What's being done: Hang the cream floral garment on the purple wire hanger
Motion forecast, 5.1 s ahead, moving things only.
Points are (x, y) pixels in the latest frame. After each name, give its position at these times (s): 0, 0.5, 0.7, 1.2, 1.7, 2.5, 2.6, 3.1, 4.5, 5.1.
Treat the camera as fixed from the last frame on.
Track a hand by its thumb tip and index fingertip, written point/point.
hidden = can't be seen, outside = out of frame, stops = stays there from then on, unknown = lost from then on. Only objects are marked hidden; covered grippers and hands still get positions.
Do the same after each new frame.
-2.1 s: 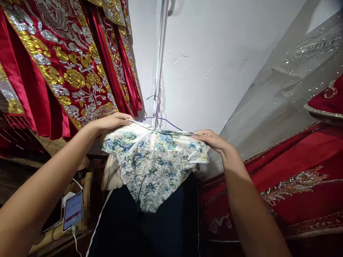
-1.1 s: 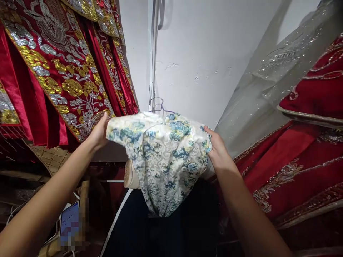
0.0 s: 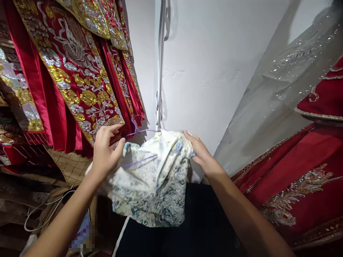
cream floral garment: (150, 178) (159, 168) (163, 170) (158, 165) (163, 165) (158, 171) (158, 171) (164, 175) (167, 175) (156, 195)
purple wire hanger: (138, 143) (157, 136) (156, 137) (156, 137) (156, 137) (156, 137) (156, 137) (156, 137) (161, 139) (160, 138)
left hand: (124, 143)/(125, 132) (164, 182)/(163, 186) (161, 191)/(163, 202) (156, 194)/(161, 189) (160, 192)/(164, 187) (160, 138)/(153, 125) (162, 136)/(156, 122) (158, 142)/(152, 129) (135, 139)/(137, 142) (133, 169)/(136, 167)
right hand: (183, 131)/(178, 136) (204, 140)/(197, 141) (206, 165)/(206, 161) (153, 198)/(154, 196) (160, 195)/(160, 198) (158, 200)/(157, 204) (157, 200)/(157, 203) (161, 140)/(157, 141) (214, 170)/(213, 168) (188, 176)/(186, 172)

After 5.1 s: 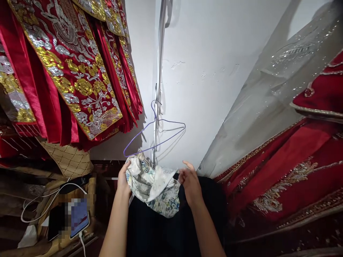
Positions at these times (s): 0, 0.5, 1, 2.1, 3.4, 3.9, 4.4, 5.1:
cream floral garment: (154, 187) (183, 186) (184, 213) (156, 172) (162, 167) (162, 160) (156, 166) (141, 188)
purple wire hanger: (155, 134) (155, 134) (155, 134) (155, 134) (157, 128) (157, 119) (155, 123) (130, 143)
left hand: (131, 163)/(134, 161) (207, 240)/(219, 225) (178, 193)/(186, 200) (121, 153)/(126, 154) (132, 133)/(136, 131) (129, 128)/(133, 130) (119, 135)/(127, 139) (139, 130)/(151, 139)

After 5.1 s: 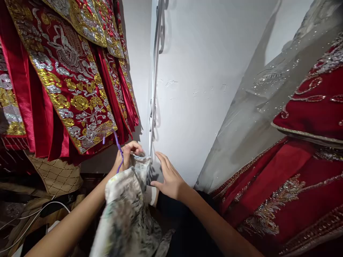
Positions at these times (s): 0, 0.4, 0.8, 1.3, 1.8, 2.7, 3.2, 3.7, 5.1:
cream floral garment: (129, 211) (122, 204) (145, 171) (140, 179) (140, 180) (147, 172) (147, 180) (145, 182) (146, 185)
purple wire hanger: (121, 158) (138, 146) (151, 136) (151, 146) stops
right hand: (153, 182)/(154, 155) (172, 178)/(174, 160) (170, 151)/(171, 133) (154, 192)/(150, 207) (157, 196)/(159, 212) (146, 206)/(143, 222) (159, 146)/(160, 150) (156, 151)/(155, 159) (151, 158)/(153, 162)

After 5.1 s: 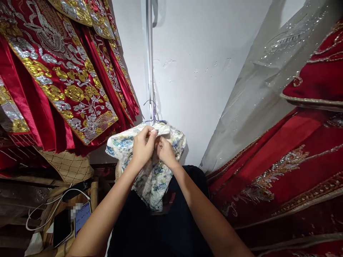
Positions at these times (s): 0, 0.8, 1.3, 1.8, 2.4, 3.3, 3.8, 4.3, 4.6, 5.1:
cream floral garment: (151, 168) (169, 165) (162, 181) (171, 198) (163, 177) (152, 170) (160, 166) (165, 164) (163, 162) (164, 167)
purple wire hanger: (153, 122) (153, 134) (151, 132) (151, 132) (151, 132) (164, 131) (156, 127) (156, 123) (156, 121) (147, 128)
left hand: (156, 130)/(156, 134) (140, 164)/(140, 165) (149, 164)/(153, 167) (163, 184)/(169, 180) (142, 184)/(139, 188) (128, 136)/(134, 133) (132, 132)/(135, 133) (131, 132)/(131, 138) (136, 126)/(138, 125) (148, 141)/(153, 140)
right hand: (154, 143)/(156, 147) (169, 169)/(168, 177) (168, 191)/(166, 196) unknown

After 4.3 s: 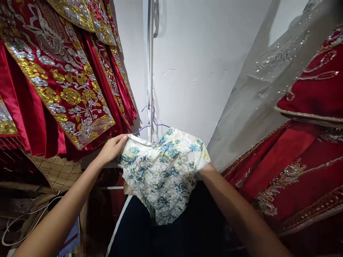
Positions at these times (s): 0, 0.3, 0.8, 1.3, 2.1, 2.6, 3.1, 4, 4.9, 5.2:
cream floral garment: (161, 173) (159, 171) (160, 177) (136, 208) (145, 166) (150, 164) (150, 167) (148, 169) (151, 171) (150, 167)
purple wire hanger: (153, 130) (154, 128) (144, 136) (130, 175) (138, 128) (145, 138) stops
left hand: (127, 138)/(127, 144) (132, 132)/(135, 131) (145, 148)/(150, 147) (118, 175)/(118, 183) (145, 169)/(146, 165) (150, 176)/(147, 170) (156, 184)/(156, 179) (145, 140)/(136, 142) (153, 153)/(147, 161) (158, 168)/(153, 172)

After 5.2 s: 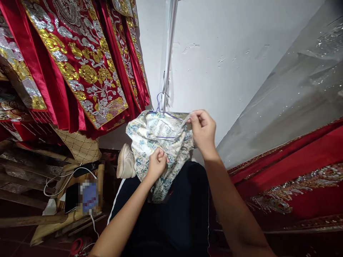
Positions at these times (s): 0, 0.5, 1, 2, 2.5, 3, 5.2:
cream floral garment: (162, 151) (172, 160) (165, 171) (166, 213) (185, 196) (162, 179) (158, 156)
purple wire hanger: (162, 123) (169, 126) (160, 127) (160, 127) (160, 127) (160, 127) (159, 116)
left hand: (169, 154)/(163, 157) (154, 125)/(150, 121) (131, 140)/(133, 142) (165, 178)/(177, 176) (148, 194)/(143, 190) (160, 177)/(159, 176) (127, 121)/(132, 124)
right hand: (192, 114)/(189, 118) (215, 156)/(213, 157) (191, 167)/(191, 163) (167, 193)/(158, 187) unknown

